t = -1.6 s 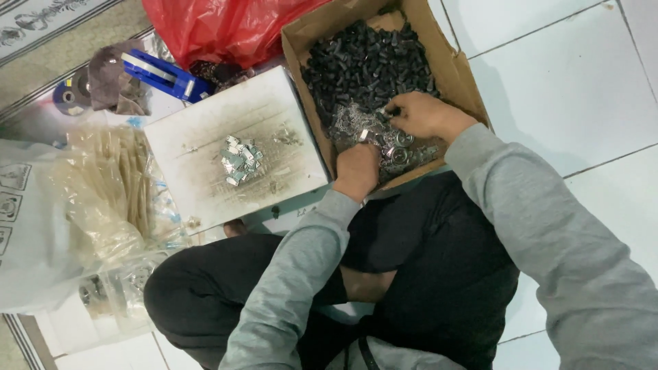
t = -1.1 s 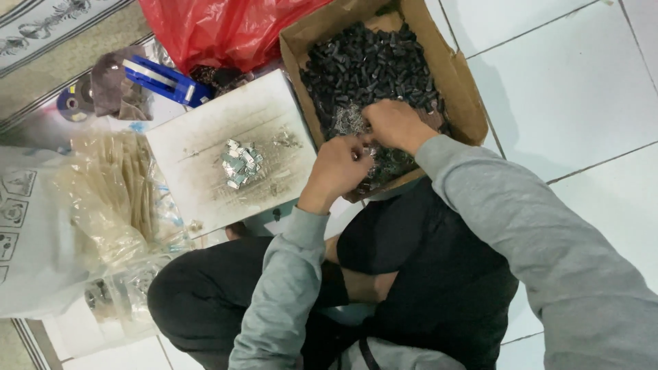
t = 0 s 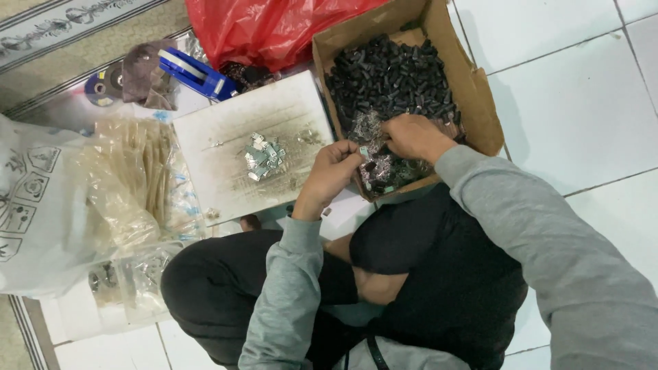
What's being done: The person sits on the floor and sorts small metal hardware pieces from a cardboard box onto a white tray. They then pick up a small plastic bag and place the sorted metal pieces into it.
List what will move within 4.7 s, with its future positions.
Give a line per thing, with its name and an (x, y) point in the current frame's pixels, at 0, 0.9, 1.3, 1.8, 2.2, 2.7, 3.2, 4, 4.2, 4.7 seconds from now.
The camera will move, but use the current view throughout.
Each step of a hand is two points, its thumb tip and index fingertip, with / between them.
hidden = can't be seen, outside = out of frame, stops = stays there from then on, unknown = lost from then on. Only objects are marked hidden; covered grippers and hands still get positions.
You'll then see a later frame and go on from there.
small flat metal clip: (364, 151) (373, 143) (328, 143) (260, 141) hidden hidden hidden hidden hidden hidden
left hand: (360, 159)/(363, 160) (372, 141)/(378, 147) (317, 140)/(323, 143) (258, 161)/(260, 137) (239, 187)/(229, 152) (257, 170)/(255, 161) (278, 212)/(265, 200) (310, 261)/(309, 258) (307, 281)/(299, 273) (325, 294)/(320, 295)
right hand: (392, 144)/(385, 137) (404, 124)/(410, 131) (333, 132)/(340, 141) (269, 143)/(257, 136) (294, 152)/(274, 127) (284, 157)/(270, 139) (299, 197)/(291, 165) (326, 224)/(329, 228) (336, 238)/(349, 239) (340, 318)/(369, 295)

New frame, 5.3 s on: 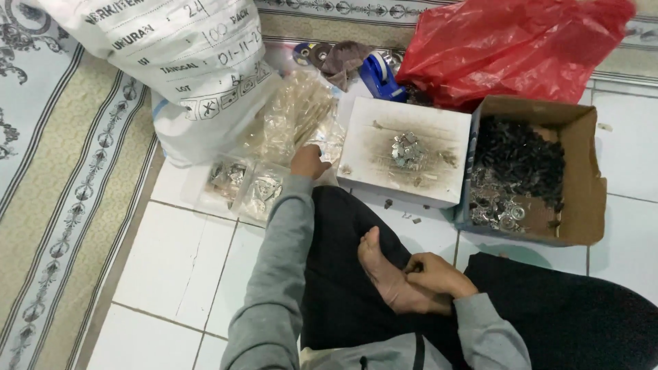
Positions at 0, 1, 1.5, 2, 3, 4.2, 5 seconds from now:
small clear plastic bag: (327, 152) (371, 178) (419, 204) (417, 203) (428, 214) (419, 220) (403, 193)
left hand: (328, 164)/(320, 155) (372, 177)/(372, 178) (429, 207)/(428, 202) (409, 201)/(411, 203) (441, 233)/(439, 201) (432, 228)/(433, 199) (418, 199)/(416, 172)
right hand: (404, 277)/(406, 272) (407, 215)/(407, 213) (424, 204)/(420, 203) (426, 207)/(426, 208) (435, 215)/(439, 209) (430, 220)/(422, 214) (416, 193)/(406, 183)

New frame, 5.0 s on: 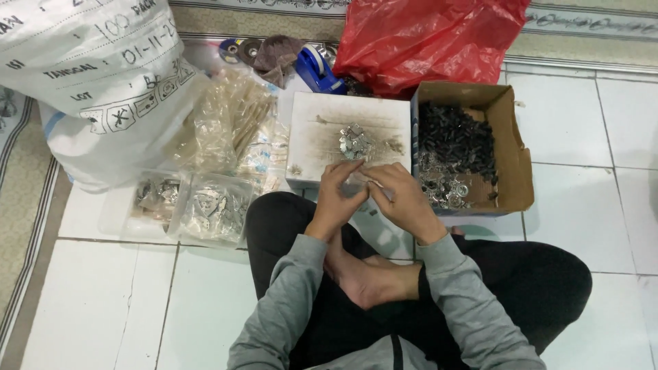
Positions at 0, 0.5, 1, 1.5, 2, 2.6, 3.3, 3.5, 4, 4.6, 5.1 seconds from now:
small clear plastic bag: (354, 182) (325, 150) (324, 147) (325, 147) (326, 145) (325, 145) (321, 143) (322, 144) (327, 145) (328, 143) (335, 139)
pile of small silver metal pieces: (355, 142) (351, 142) (349, 139) (347, 138) (340, 142) (340, 142) (339, 136) stops
left hand: (368, 186)/(363, 160) (338, 153)/(324, 129) (337, 149)/(323, 128) (338, 150)/(325, 129) (339, 147)/(326, 124) (337, 147)/(323, 124) (335, 145)/(318, 125) (336, 145)/(321, 124) (339, 147)/(326, 125) (340, 146)/(328, 123) (347, 143)/(337, 119)
right hand: (366, 181)/(355, 172) (347, 165)/(358, 127) (349, 153)/(348, 137) (358, 143)/(354, 137) (354, 128)/(351, 124) (339, 129)/(335, 122) (344, 146)/(354, 133) (350, 147)/(352, 137) (366, 128)/(368, 120) (339, 123)/(338, 113) (343, 124)/(342, 117)

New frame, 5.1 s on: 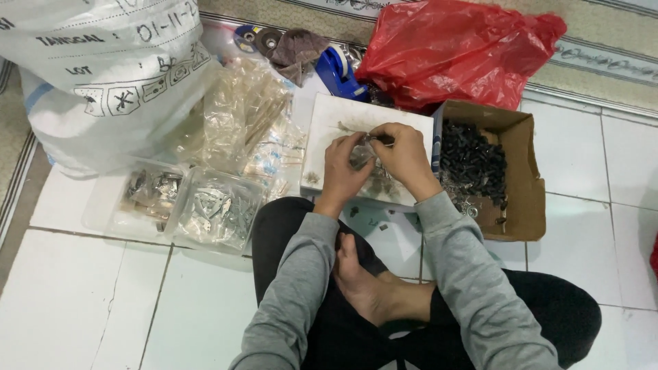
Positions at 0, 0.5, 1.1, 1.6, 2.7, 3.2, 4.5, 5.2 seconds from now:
small clear plastic bag: (360, 154) (364, 155) (346, 147) (351, 150) (354, 150) (338, 146) (349, 151) (355, 154)
pile of small silver metal pieces: (380, 161) (380, 161) (380, 161) (377, 150) hidden (370, 148) (374, 153) (382, 160)
left hand: (373, 160)/(365, 134) (377, 159)/(369, 134) (364, 148)/(350, 124) (369, 153)/(355, 130) (369, 155)/(358, 130) (357, 147)/(342, 122) (367, 155)/(353, 130) (370, 158)/(361, 132)
right hand: (373, 140)/(371, 132) (385, 143)/(379, 132) (369, 183)/(399, 153) (377, 161)/(374, 151) (369, 132)/(368, 134) (381, 145)/(392, 130) (379, 159)/(380, 152) (389, 142)/(385, 140)

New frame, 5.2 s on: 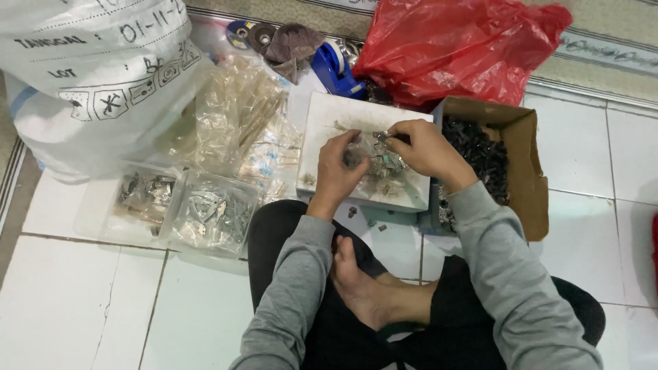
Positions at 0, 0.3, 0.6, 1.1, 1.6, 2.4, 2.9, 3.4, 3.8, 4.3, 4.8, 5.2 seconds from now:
right hand: (388, 142)/(385, 140) (379, 146)/(383, 149) (380, 143)/(376, 140) (368, 136)/(367, 129) (391, 137)/(392, 128) (383, 165)/(400, 147) (377, 156)/(383, 146) (387, 151)/(387, 145) (387, 136)/(389, 127) (367, 143)/(367, 129) (394, 152)/(400, 135) (370, 167)/(385, 142)

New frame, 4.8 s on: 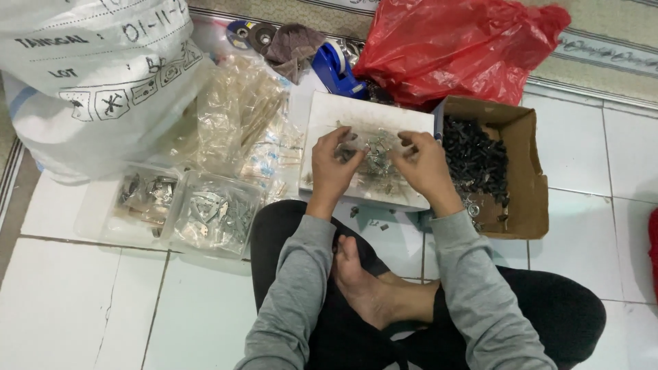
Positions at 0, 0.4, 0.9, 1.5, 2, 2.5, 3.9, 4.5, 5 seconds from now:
right hand: (392, 152)/(398, 135) (368, 167)/(383, 142) (374, 159)/(377, 152) (381, 133)/(377, 137) (366, 141)/(365, 138) (384, 150)/(403, 131) (370, 157)/(377, 149) (374, 137)/(381, 132) (386, 140)/(384, 132)

